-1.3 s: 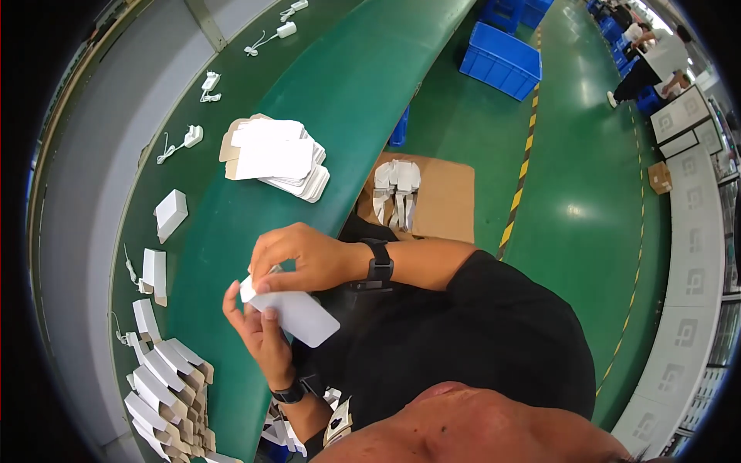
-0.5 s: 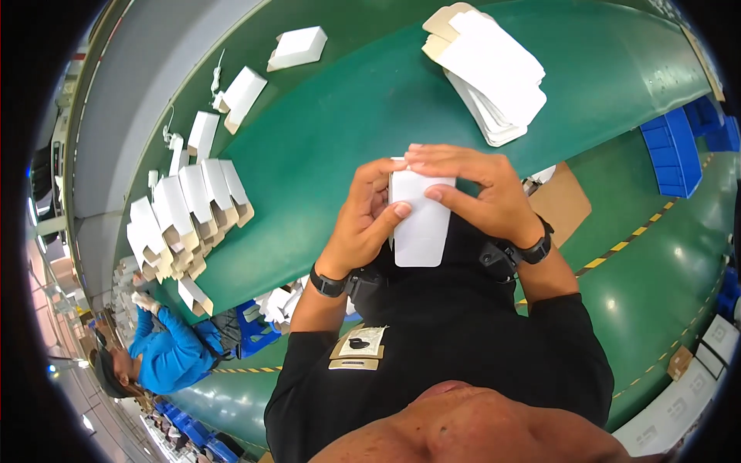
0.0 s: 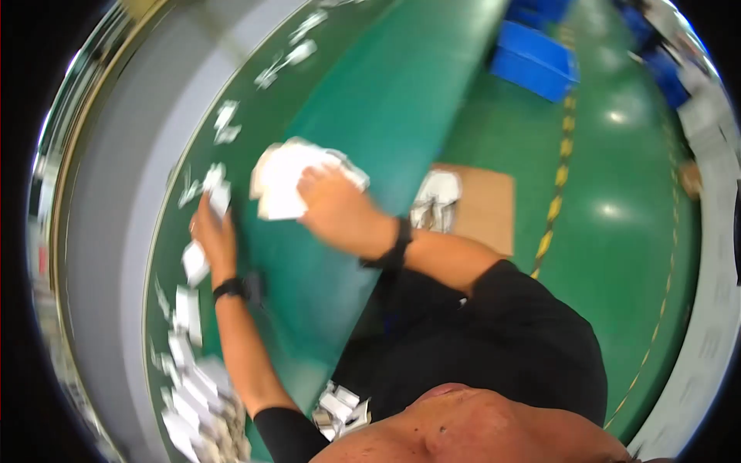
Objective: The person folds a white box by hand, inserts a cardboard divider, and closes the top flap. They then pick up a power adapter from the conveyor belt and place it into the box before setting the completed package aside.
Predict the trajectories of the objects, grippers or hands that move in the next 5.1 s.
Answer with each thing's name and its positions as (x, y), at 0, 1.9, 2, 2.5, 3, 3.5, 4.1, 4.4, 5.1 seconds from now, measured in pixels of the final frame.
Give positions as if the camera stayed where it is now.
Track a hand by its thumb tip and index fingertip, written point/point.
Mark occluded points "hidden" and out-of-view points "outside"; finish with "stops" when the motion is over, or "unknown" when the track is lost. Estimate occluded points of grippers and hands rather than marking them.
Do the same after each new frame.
white cardboard box: (289, 179) (357, 295) (359, 294) (357, 265) (364, 257) (356, 242) (253, 132) (237, 153) (230, 169)
white cardboard box: hidden (332, 122) (332, 122) (332, 122) (332, 122) (332, 122) (346, 101) (339, 97) (358, 252)
left hand: (227, 211)/(208, 190) (320, 299)/(294, 267) (324, 297)/(295, 266) (355, 265)/(307, 232) (365, 266)/(327, 232) (345, 247)/(325, 219) (259, 143)/(245, 121) (249, 153)/(234, 141) (387, 296)/(351, 241)
right hand: (308, 218)/(307, 186) (334, 273)/(307, 255) (337, 274)/(309, 259) (361, 233)/(346, 224) (363, 225)/(345, 218) (359, 220)/(338, 214) (375, 134)/(371, 111) (354, 129)/(348, 109) (377, 240)/(363, 224)

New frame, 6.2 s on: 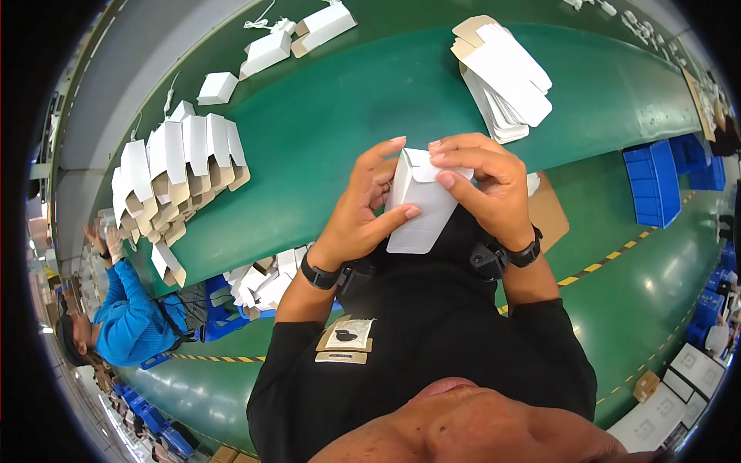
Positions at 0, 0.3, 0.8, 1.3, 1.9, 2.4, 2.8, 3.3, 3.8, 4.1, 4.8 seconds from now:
white cardboard box: (424, 203) (429, 207) (434, 161) (395, 14) (391, 5) stops
white cardboard box: (505, 67) (505, 67) (505, 67) (502, 61) (414, 94) (450, 187) (455, 179) (471, 180) (476, 180) (489, 172) (515, 154)
left hand: (418, 210)/(401, 138) (420, 215)/(413, 149) (417, 162)/(419, 120) (383, 21)/(396, 4) (409, 128)/(389, 72) (427, 217)/(429, 147) (448, 214)/(438, 139) (455, 151)/(439, 104) (456, 153)/(436, 104) (468, 157)/(453, 110) (499, 143)/(499, 110)
right hand: (443, 176)/(435, 163) (450, 185)/(439, 164) (450, 153)/(438, 124) (486, 98)/(498, 84) (426, 157)/(429, 128) (473, 185)/(470, 144) (477, 191)/(472, 161) (494, 148)/(485, 115) (497, 146)/(486, 135) (513, 144)/(501, 131) (529, 132)/(515, 114)

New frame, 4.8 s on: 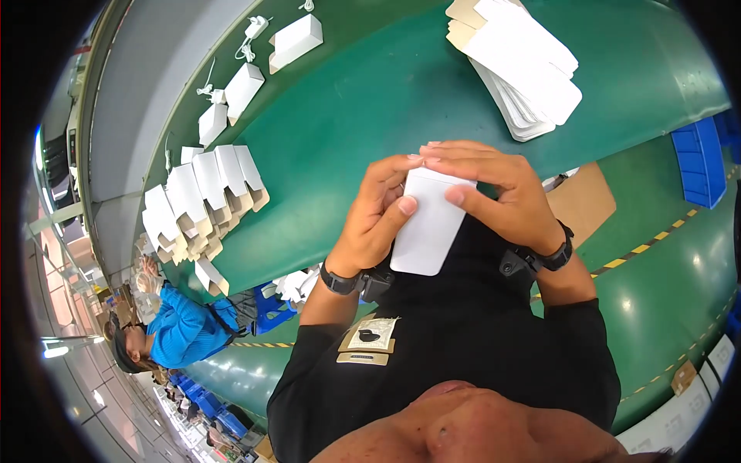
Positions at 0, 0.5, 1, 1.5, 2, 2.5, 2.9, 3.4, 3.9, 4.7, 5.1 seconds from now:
white cardboard box: (430, 222) (432, 130) (328, 14) (325, 22) stops
white cardboard box: (515, 56) (515, 56) (519, 32) (400, 181) (422, 218) (431, 229) (440, 234) (464, 221) (469, 192) outside outside
white cardboard box: hidden hidden hidden (513, 40) (513, 40) (513, 40) (513, 40) (513, 40) (513, 40) (568, 29) (563, 40)
left hand: (415, 205)/(415, 159) (404, 124)/(382, 78) (370, 18)/outside (368, 219)/(407, 141) (410, 264)/(399, 149) (407, 234)/(394, 148) (419, 218)/(389, 143) (449, 220)/(414, 149) (453, 175)/(434, 125) outside (485, 10)/outside
right hand: (453, 187)/(432, 165) (490, 147)/(487, 96) (533, 75)/(541, 46) (435, 196)/(419, 162) (457, 235)/(449, 203) (456, 207)/(439, 174) (460, 215)/(450, 191) (478, 204)/(472, 187) (489, 158)/(476, 146) (582, 75)/(587, 39) (589, 77)/(589, 58)

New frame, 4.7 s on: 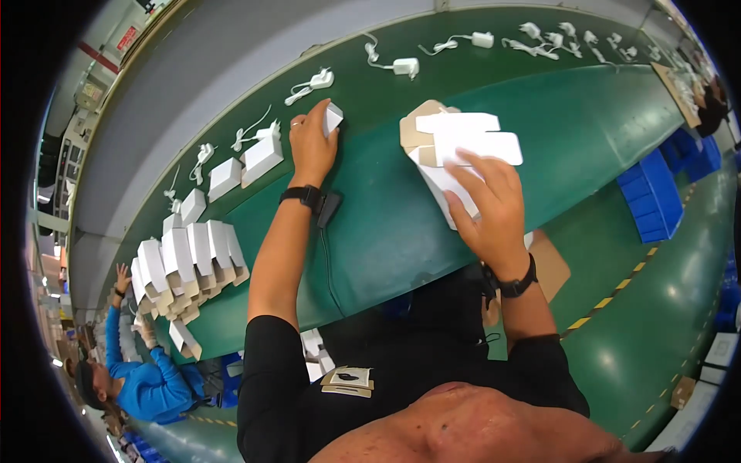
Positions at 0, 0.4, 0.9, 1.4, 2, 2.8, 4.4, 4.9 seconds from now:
white cardboard box: (332, 118) (322, 102) stops
white cardboard box: (463, 139) (465, 149) (368, 200) (390, 289) (424, 298) (401, 309) (408, 107) (408, 107)
white cardboard box: hidden hidden (494, 156) (494, 156) (494, 156) (494, 156) (504, 133) (445, 270)
left hand: (339, 132)/(326, 103) (381, 145)/(378, 127) (382, 280)/(368, 206) (363, 322)/(394, 255) (404, 294)/(402, 250) (401, 286)/(375, 243) (328, 140)/(330, 126) (421, 302)/(431, 236)
right hand: (450, 196)/(451, 161) (472, 188)/(470, 170) (408, 256)/(408, 235) (428, 291)/(431, 262) (433, 268)/(418, 235) (428, 277)/(421, 269) (502, 176)/(505, 155) (466, 253)/(465, 229)

